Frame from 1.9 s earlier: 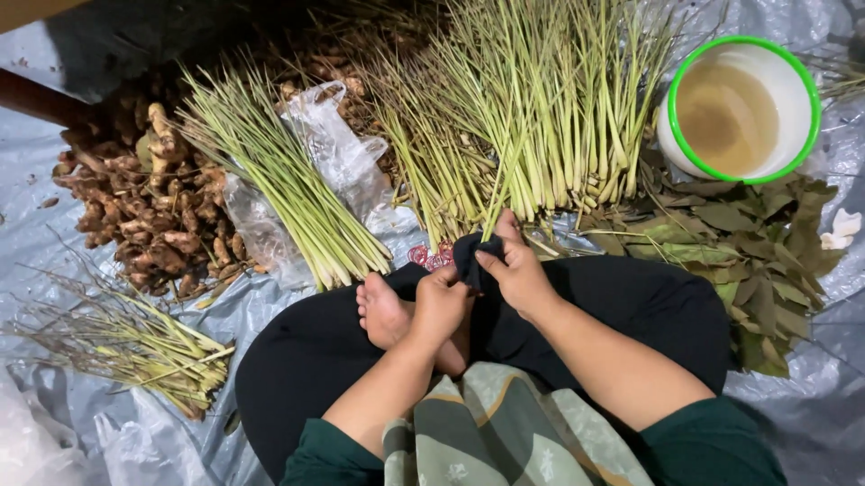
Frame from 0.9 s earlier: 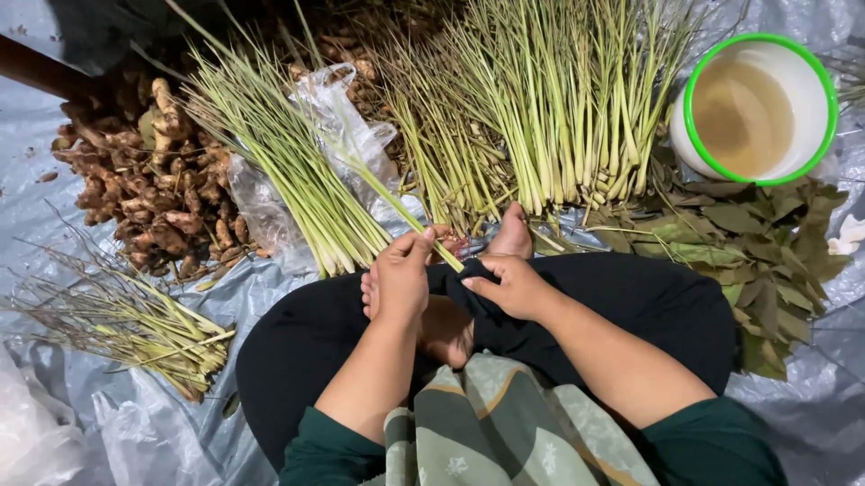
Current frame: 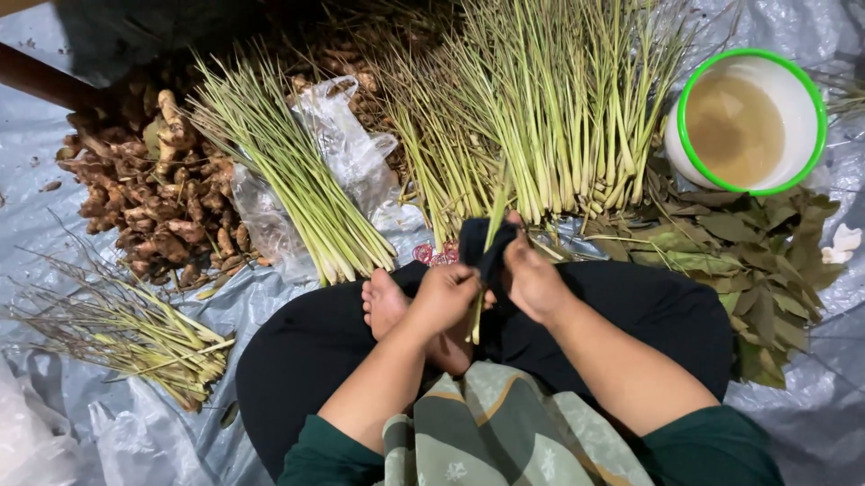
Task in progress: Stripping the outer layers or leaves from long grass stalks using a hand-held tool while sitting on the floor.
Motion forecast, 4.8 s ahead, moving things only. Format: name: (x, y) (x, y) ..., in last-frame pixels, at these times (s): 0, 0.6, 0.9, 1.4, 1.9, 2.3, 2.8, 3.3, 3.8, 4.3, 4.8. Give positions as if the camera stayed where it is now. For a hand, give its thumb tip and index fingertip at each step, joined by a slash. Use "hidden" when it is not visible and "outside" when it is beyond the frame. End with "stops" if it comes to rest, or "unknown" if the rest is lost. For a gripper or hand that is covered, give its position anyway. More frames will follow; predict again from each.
black cloth: (484, 243) (529, 225) (560, 205) (601, 182) (656, 176) (563, 208) (514, 230) (484, 246) (521, 230) (566, 203) (625, 187)
lemongrass stalk: (497, 209) (521, 251) (541, 238) (514, 282) (404, 275) (447, 181) (503, 189) (514, 201) (535, 227) (560, 219) (598, 210)
left hand: (488, 284)/(491, 289) (499, 305)/(503, 311) (493, 319)/(497, 323) (449, 374)/(453, 385) (405, 340)/(419, 344) (447, 265)/(461, 272) (485, 269)/(502, 282) (482, 274)/(487, 296) (494, 286)/(495, 304) (490, 296)/(486, 314) (471, 303)/(465, 320)
right hand: (515, 241)/(512, 207) (542, 216)/(532, 218) (576, 188)/(563, 194) (622, 173)/(615, 173) (688, 169)/(666, 160) (565, 205)/(574, 192) (559, 203)/(513, 214) (493, 245)/(498, 245) (532, 214)/(529, 221) (590, 186)/(577, 186) (657, 168)/(641, 171)

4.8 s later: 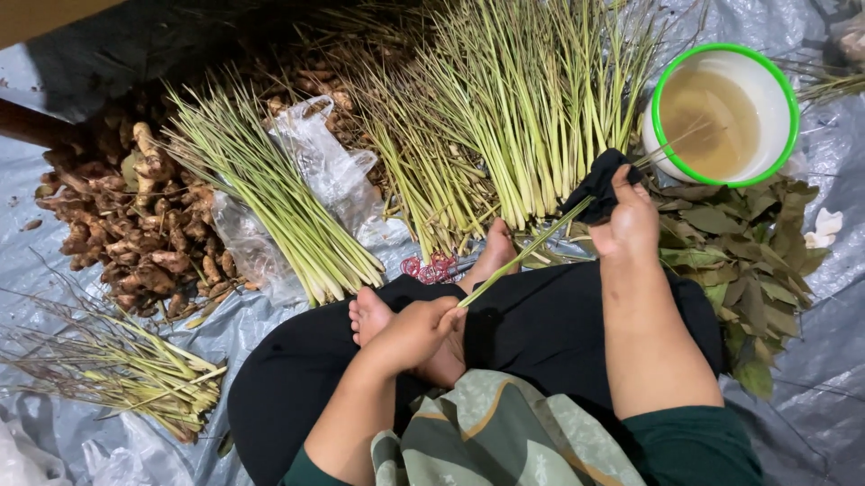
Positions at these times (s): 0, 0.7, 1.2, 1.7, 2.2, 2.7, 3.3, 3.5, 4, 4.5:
black cloth: (600, 186) (713, 172) (440, 253) (495, 215) (461, 251) (451, 260) (452, 261) (480, 232) (447, 264) (438, 285)
lemongrass stalk: (574, 211) (442, 232) (449, 206) (516, 183) (494, 177) (477, 189) (474, 184) (501, 181) (453, 179) (340, 189)
left hand: (457, 312)/(453, 329) (387, 294)/(393, 308) (436, 277)/(447, 279) (474, 297)/(481, 297) (462, 286)/(471, 291) (458, 288)/(465, 294) (455, 286)/(463, 293) (473, 298)/(479, 300) (456, 299)/(459, 297) (428, 267)/(422, 262)
right hand: (629, 165)/(614, 170) (760, 169)/(733, 156) (445, 245)/(477, 211) (498, 203)/(496, 205) (467, 242)/(467, 246) (455, 268)/(454, 254) (448, 266)/(456, 261) (480, 229)/(482, 224) (443, 262)/(444, 261) (440, 295)/(438, 282)

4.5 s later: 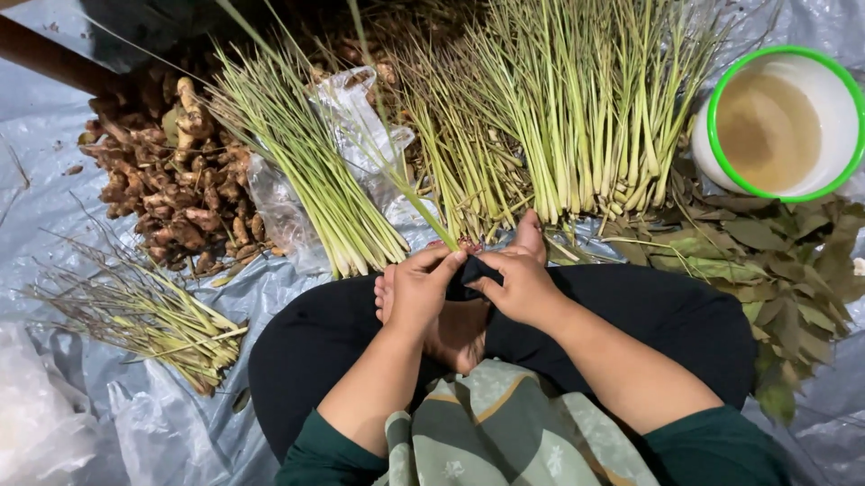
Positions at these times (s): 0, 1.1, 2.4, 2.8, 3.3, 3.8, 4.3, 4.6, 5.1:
black cloth: (473, 274) (486, 260) (480, 285) (478, 284) (485, 277) (612, 193) (576, 204) stops
lemongrass stalk: (385, 165) (269, 175) (292, 189) hidden hidden hidden hidden hidden hidden
left hand: (466, 255)/(460, 249) (356, 219)/(357, 227) (347, 239)/(331, 234) (338, 240)/(322, 239) (329, 209)/(340, 229) (398, 229)/(395, 220) (409, 236)/(407, 226) stops
right hand: (474, 284)/(474, 270) (502, 249)/(491, 249) (481, 288)/(474, 290) (482, 289)/(473, 287) (489, 283)/(476, 271) (588, 203)/(594, 199) (576, 212)/(589, 196) (573, 211)/(587, 204) (568, 204)/(587, 195)

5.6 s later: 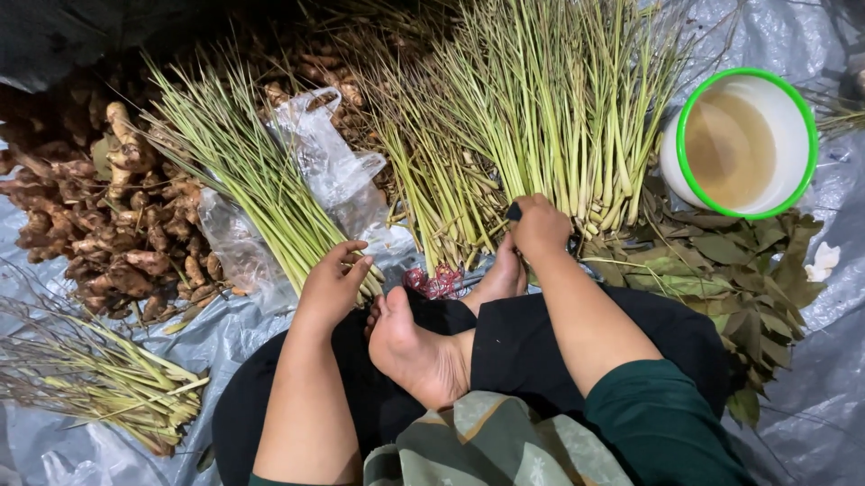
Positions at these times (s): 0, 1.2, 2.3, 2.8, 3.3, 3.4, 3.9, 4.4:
black cloth: (515, 212) (514, 305) (443, 327) (435, 321) (425, 337) (426, 330) (450, 310) (466, 283)
lemongrass stalk: hidden (467, 183) (368, 192) (278, 269) (273, 262) (284, 262) (456, 202) (490, 188)
left hand: (368, 260)/(365, 248) (405, 284)/(415, 277) (438, 298)/(436, 284) (349, 299)/(371, 301) (342, 300)/(363, 312) (347, 302)/(369, 316) (407, 281)/(397, 261) (467, 323)/(457, 305)
right hand: (520, 221)/(518, 204) (485, 316)/(489, 292) (448, 284)/(437, 321) (424, 331)/(433, 314) (432, 351)/(424, 319) (423, 345)/(421, 324) (480, 296)/(497, 249) (478, 286)/(492, 249)

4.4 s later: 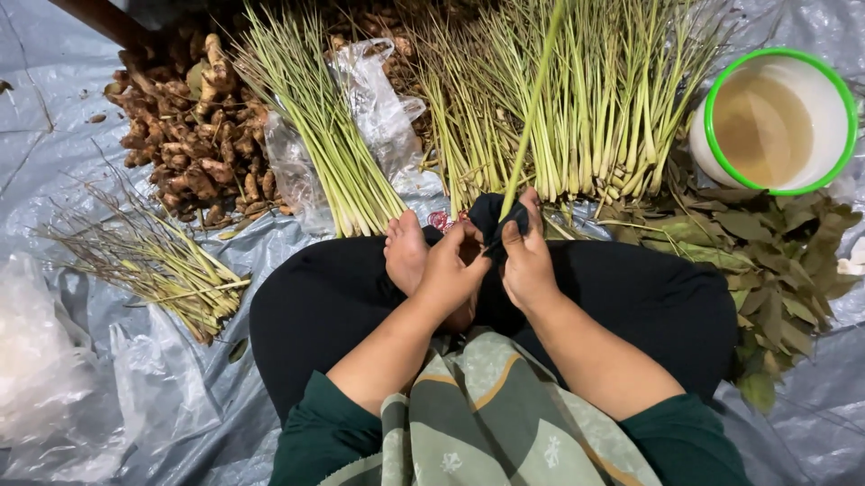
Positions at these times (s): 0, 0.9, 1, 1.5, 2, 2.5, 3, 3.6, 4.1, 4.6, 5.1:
black cloth: (495, 220) (565, 197) (540, 208) (584, 195) (497, 233) (642, 186) (499, 235) (599, 209) (585, 205) (607, 198) (648, 189)
lemongrass stalk: (528, 128) (620, 144) (602, 148) (625, 160) (574, 130) (659, 179) (585, 134) (626, 185) (587, 208) (592, 213) (594, 220)
left hand: (490, 260)/(483, 240) (507, 266)/(482, 247) (500, 258)/(475, 249) (505, 285)/(485, 264) (481, 257)/(462, 251) (503, 294)/(486, 275) (483, 271)/(464, 261) (502, 311)/(507, 268) (504, 290)/(514, 284) (494, 288)/(504, 285) (477, 289)/(487, 284)
right hand: (505, 221)/(523, 192) (588, 187)/(571, 187) (558, 203)/(551, 192) (622, 174)/(591, 183) (513, 221)/(522, 201) (681, 173)/(650, 178) (505, 225)/(530, 203) (629, 186)/(605, 193) (611, 192)/(594, 188) (643, 177)/(623, 183) (692, 172)/(673, 176)

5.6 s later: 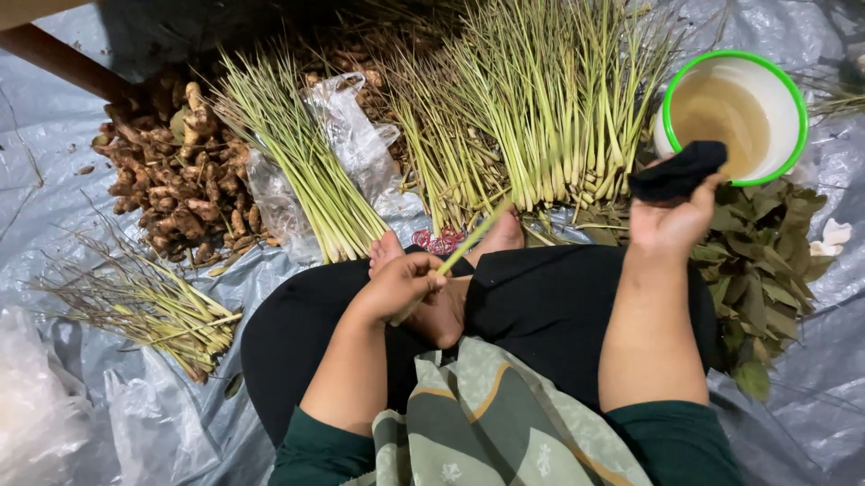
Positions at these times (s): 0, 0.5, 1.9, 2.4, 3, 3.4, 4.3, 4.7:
black cloth: (679, 170) (552, 193) (600, 186) (636, 180) (564, 188) (555, 199) (600, 201) (674, 180)
lemongrass stalk: (487, 225) (540, 197) (574, 215) (579, 223) (538, 193) (548, 211) (558, 216) (552, 221)
left hand: (441, 279)/(446, 274) (480, 280)/(472, 267) (481, 291)/(473, 279) (474, 296)/(468, 283) (464, 271)/(471, 271) (472, 279)/(481, 281) (473, 281)/(480, 286) (465, 282)/(473, 286)
right hand: (724, 174)/(699, 148) (574, 193)/(568, 183) (626, 162)/(620, 171) (676, 169)/(664, 163) (608, 181)/(582, 177) (570, 187)/(562, 200) (605, 193)/(610, 180) (711, 165)/(687, 159)

